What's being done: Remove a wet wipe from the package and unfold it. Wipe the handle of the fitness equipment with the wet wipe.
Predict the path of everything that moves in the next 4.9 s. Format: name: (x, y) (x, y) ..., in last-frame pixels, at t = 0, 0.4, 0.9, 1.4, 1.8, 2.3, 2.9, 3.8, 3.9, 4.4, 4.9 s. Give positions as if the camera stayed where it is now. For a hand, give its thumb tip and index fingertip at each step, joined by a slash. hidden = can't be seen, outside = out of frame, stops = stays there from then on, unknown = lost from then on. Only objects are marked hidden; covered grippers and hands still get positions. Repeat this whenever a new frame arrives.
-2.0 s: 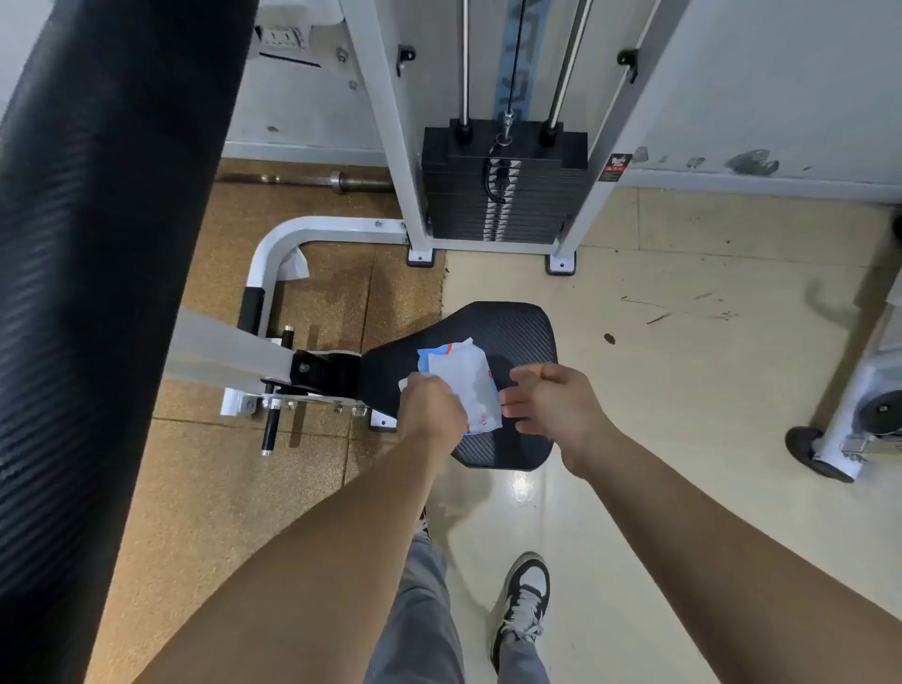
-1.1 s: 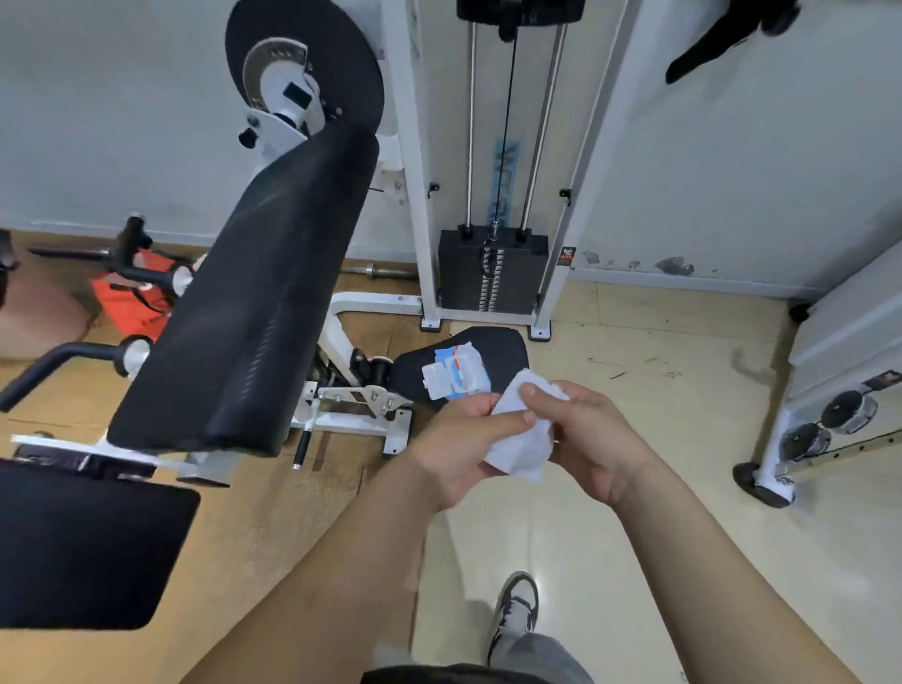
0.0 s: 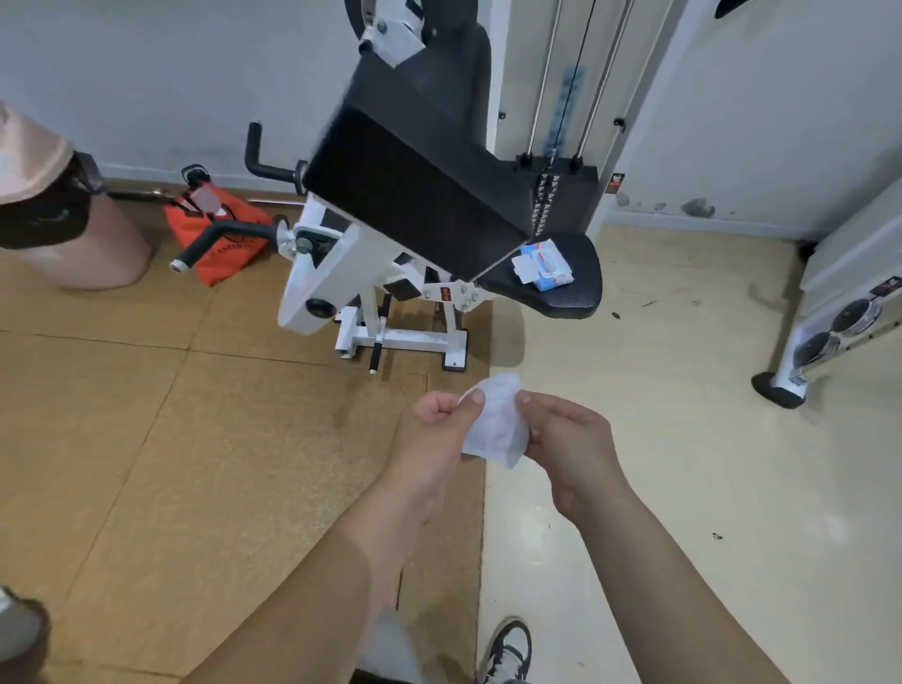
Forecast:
white wet wipe: (495, 420) (183, 352) (188, 220) (236, 137) (225, 117) (177, 150) (218, 163) (265, 233) (266, 230) (262, 228) (256, 229)
left hand: (482, 393)/(471, 416) (179, 341)/(177, 328) (179, 208)/(184, 217) (212, 124)/(222, 127) (211, 82)/(231, 101) (177, 114)/(183, 137) (231, 149)/(221, 165) (251, 235)/(260, 236) (258, 228)/(265, 235) (259, 224)/(265, 229) (244, 227)/(260, 224)
right hand: (522, 405)/(510, 405) (198, 339)/(195, 335) (194, 199)/(198, 201) (262, 132)/(258, 133) (246, 135)/(243, 135) (206, 169)/(207, 168) (289, 216)/(320, 222) (301, 213)/(332, 229) stops

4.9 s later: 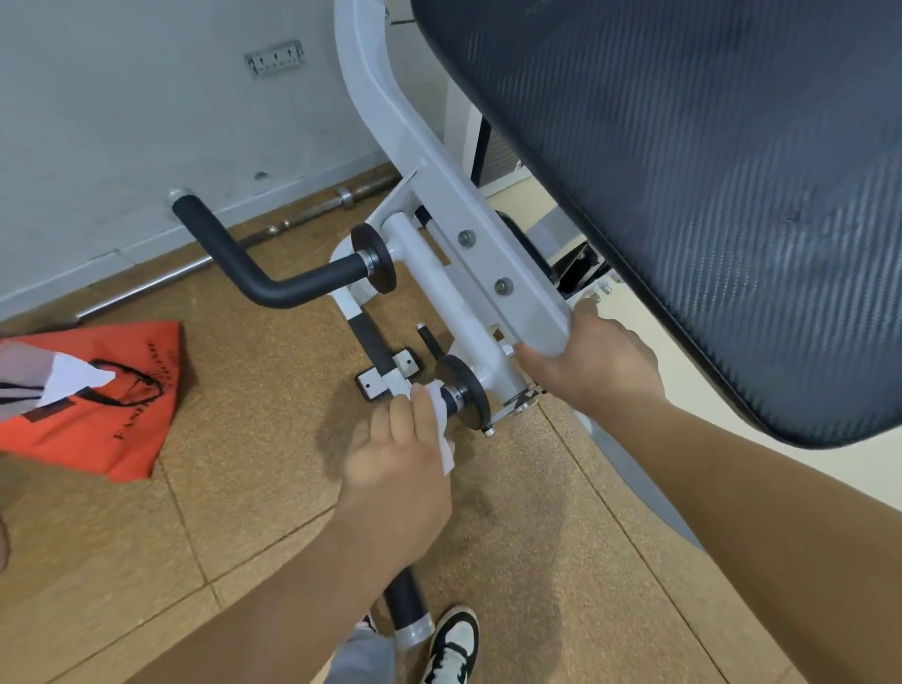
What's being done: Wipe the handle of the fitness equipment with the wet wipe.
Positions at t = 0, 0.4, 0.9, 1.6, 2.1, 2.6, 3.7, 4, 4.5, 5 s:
white wet wipe: (438, 420) (433, 414) (429, 387) (411, 367) (422, 376) (415, 396) (446, 400) (419, 431) stops
left hand: (436, 439)/(409, 399) (415, 427)/(392, 374) (413, 384)/(411, 385) (428, 359)/(416, 381) (450, 377)/(407, 391) (469, 448)/(442, 473) (426, 427)/(419, 421) (472, 442)/(439, 449) (465, 446)/(437, 444) (469, 442)/(445, 441)

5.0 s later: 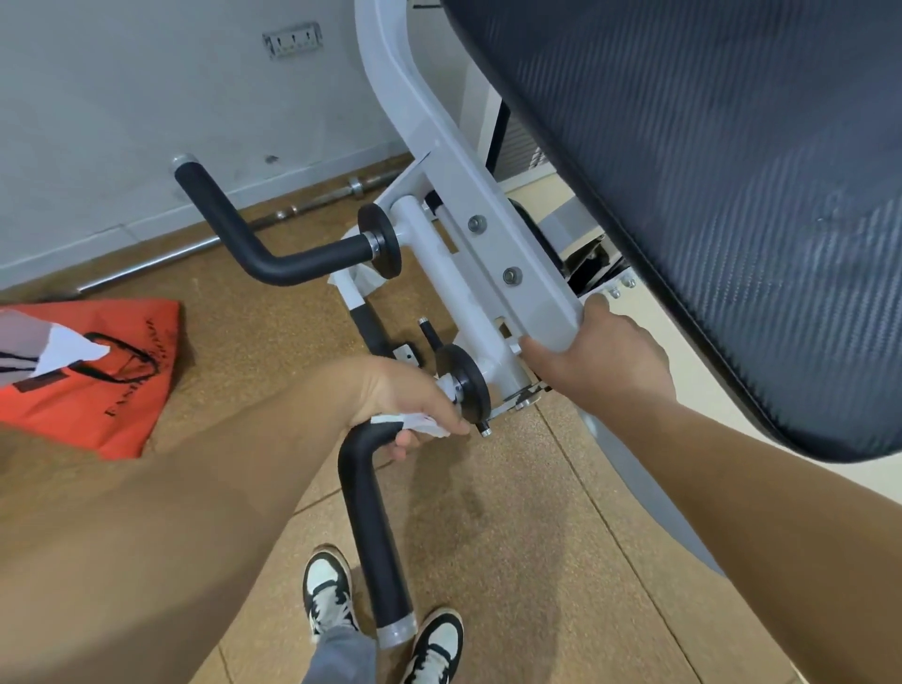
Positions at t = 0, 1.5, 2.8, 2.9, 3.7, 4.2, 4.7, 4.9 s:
white wet wipe: (419, 419) (445, 400) (374, 497) (406, 477) (400, 521) (280, 513) (443, 395) (455, 390)
left hand: (467, 435)/(442, 433) (445, 424)/(428, 431) (408, 469)/(406, 497) (411, 446)/(406, 458) (419, 480)/(416, 500) (317, 487)/(356, 546) (460, 454)/(424, 404) (438, 409)/(435, 407)

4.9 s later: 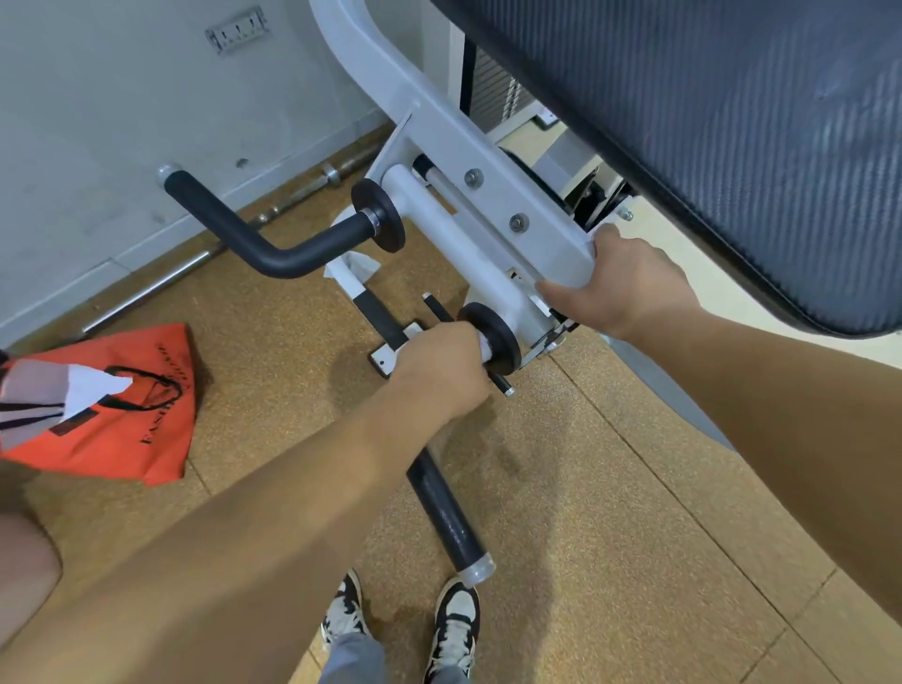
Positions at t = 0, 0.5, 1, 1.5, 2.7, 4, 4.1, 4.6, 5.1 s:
white wet wipe: (483, 347) (448, 381) (414, 475) (356, 436) (402, 351) (383, 457) (357, 447) (377, 483) (408, 383)
left hand: (471, 368)/(467, 367) (446, 353)/(433, 388) (409, 470)/(433, 484) (355, 426)/(352, 433) (374, 362)/(399, 327) (345, 468)/(390, 440) (325, 442)/(359, 427) (346, 483)/(371, 484) (398, 380)/(421, 387)

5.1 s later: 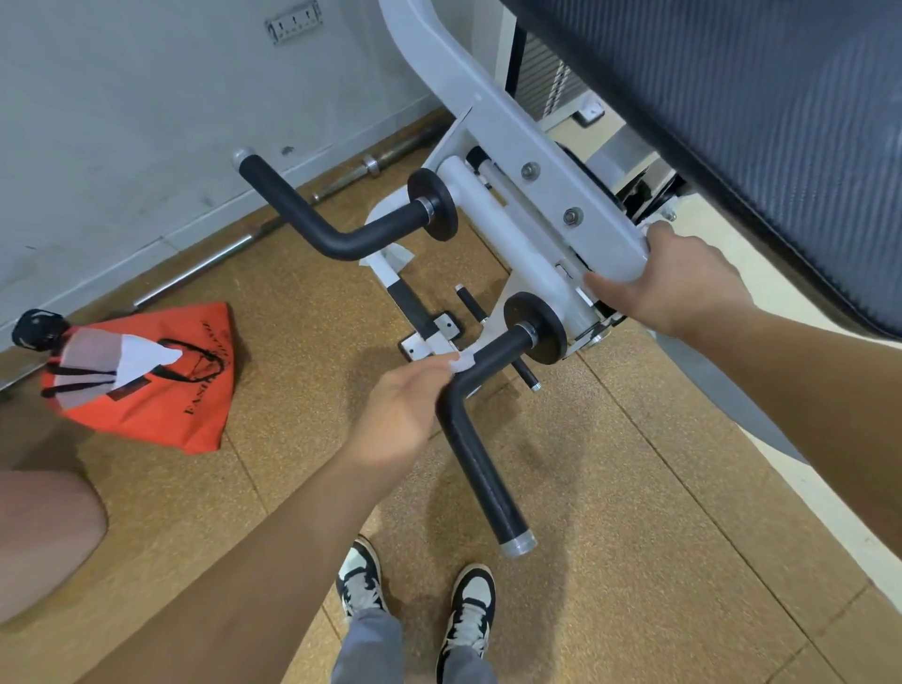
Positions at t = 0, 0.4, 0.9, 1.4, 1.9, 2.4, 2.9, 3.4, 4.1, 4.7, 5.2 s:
white wet wipe: (459, 364) (465, 368) (420, 423) (486, 359) (414, 410) (544, 538) (487, 458) (483, 423) (454, 421) (517, 600) (513, 549)
left hand: (451, 360)/(471, 369) (468, 365)/(468, 350) (423, 410)/(417, 402) (459, 379)/(484, 341) (403, 461)/(421, 405) (512, 601)/(578, 569) (479, 558)/(516, 485) (476, 444)/(479, 413) (440, 428)/(460, 410) (498, 604)/(531, 600) (493, 557)/(518, 550)

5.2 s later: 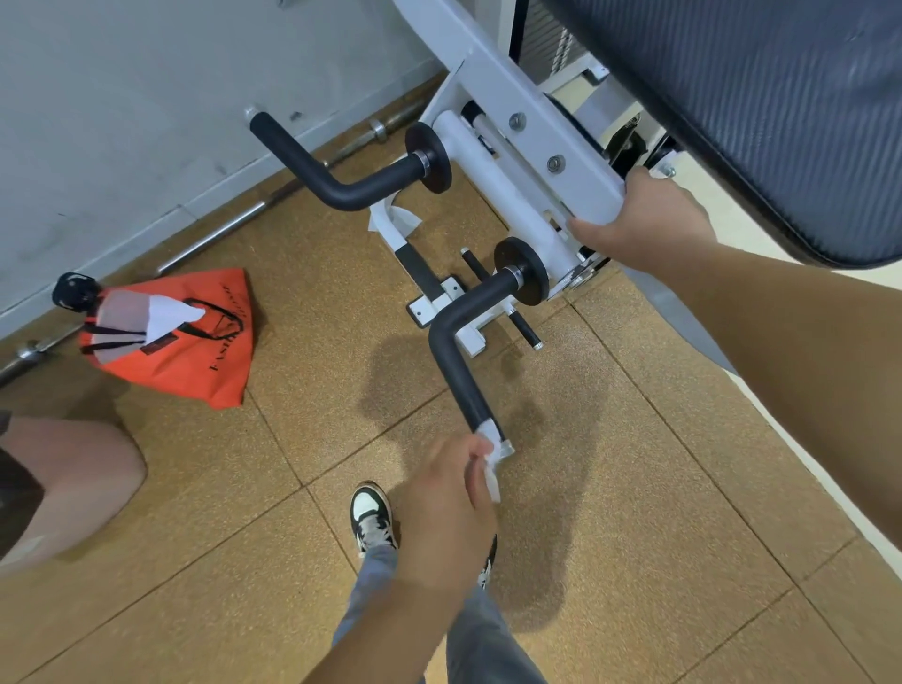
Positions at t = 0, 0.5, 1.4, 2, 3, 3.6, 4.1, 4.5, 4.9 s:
white wet wipe: (492, 453) (522, 448) (293, 115) (333, 40) (361, 145) (406, 179) (429, 175) (414, 190) (407, 202)
left hand: (475, 459)/(496, 453) (507, 424)/(526, 415) (287, 54)/(299, 78) (271, 27)/(303, 44) (340, 96)/(330, 89) (400, 141)/(400, 131) (416, 186)/(408, 189) (428, 193)/(422, 201) (417, 194)/(412, 199)
right hand: (575, 220)/(628, 204) (568, 210)/(649, 186) (307, 104)/(312, 123) (416, 41)/(401, 21) (377, 142)/(386, 162) (430, 172)/(430, 192) (472, 98)/(512, 56) (487, 119)/(526, 86) (491, 124)/(522, 86)

